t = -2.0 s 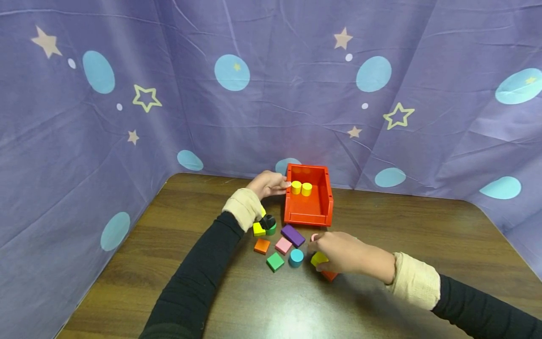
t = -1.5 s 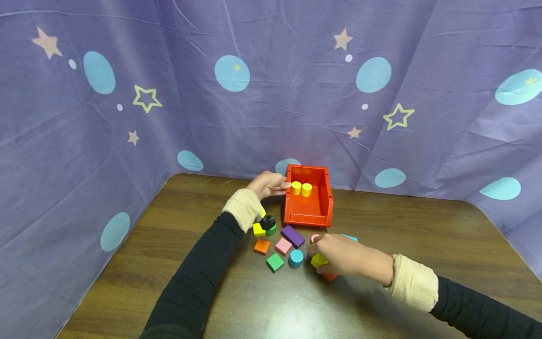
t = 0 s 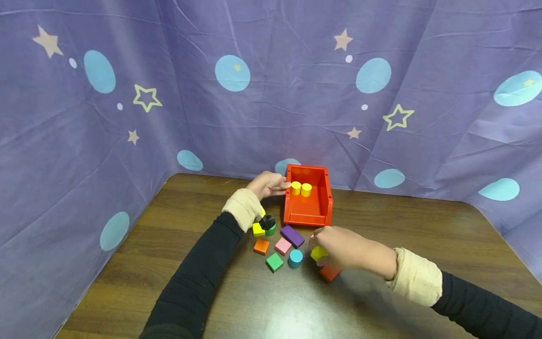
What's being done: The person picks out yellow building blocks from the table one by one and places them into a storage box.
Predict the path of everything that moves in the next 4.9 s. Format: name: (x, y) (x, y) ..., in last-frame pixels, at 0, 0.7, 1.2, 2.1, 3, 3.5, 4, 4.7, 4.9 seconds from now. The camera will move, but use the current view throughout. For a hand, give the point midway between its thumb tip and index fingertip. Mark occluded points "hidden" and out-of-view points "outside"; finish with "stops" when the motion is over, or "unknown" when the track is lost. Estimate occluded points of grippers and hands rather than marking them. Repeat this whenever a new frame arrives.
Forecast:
yellow cube block: (318, 252) (319, 209) (308, 183) (312, 176) (317, 182) (313, 187) (313, 192) (313, 198) (313, 199)
right hand: (310, 258) (309, 215) (300, 190) (301, 174) (304, 178) (302, 179) (301, 181) (302, 192) (302, 192)

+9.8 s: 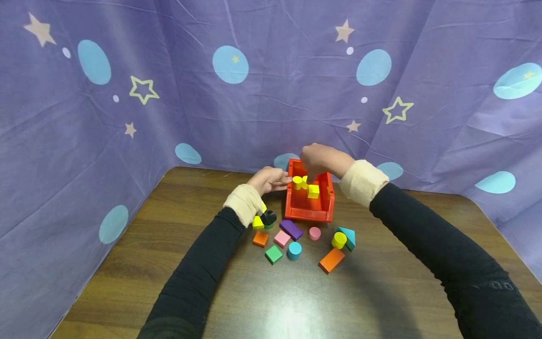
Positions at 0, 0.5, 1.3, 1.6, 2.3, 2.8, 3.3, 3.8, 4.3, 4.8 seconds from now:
right hand: (305, 179) (311, 183) (329, 217) (334, 229) (330, 241) (332, 243) (331, 245) stops

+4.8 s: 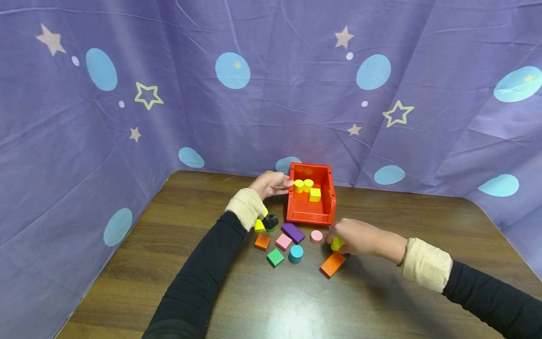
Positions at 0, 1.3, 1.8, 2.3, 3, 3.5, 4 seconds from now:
yellow cylinder block: (338, 243) (324, 199) (313, 190) (306, 187) (301, 185) (299, 188) (299, 192)
right hand: (330, 250) (314, 203) (303, 195) (298, 193) (294, 189) stops

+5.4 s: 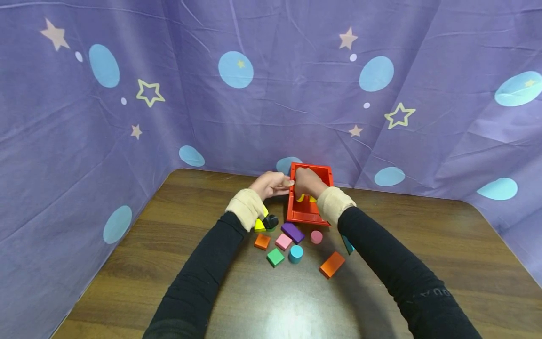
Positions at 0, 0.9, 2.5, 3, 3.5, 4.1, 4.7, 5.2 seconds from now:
right hand: (291, 194) (291, 195) (295, 196) (292, 195) (294, 211) (270, 237) (253, 241) (249, 239)

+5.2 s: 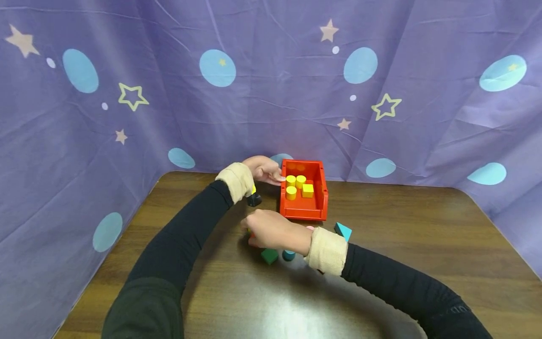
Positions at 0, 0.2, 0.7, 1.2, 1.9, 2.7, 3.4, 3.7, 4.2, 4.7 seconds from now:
right hand: (241, 239) (240, 236) (240, 233) (242, 233) (241, 232) (248, 235) (252, 241) (255, 240) stops

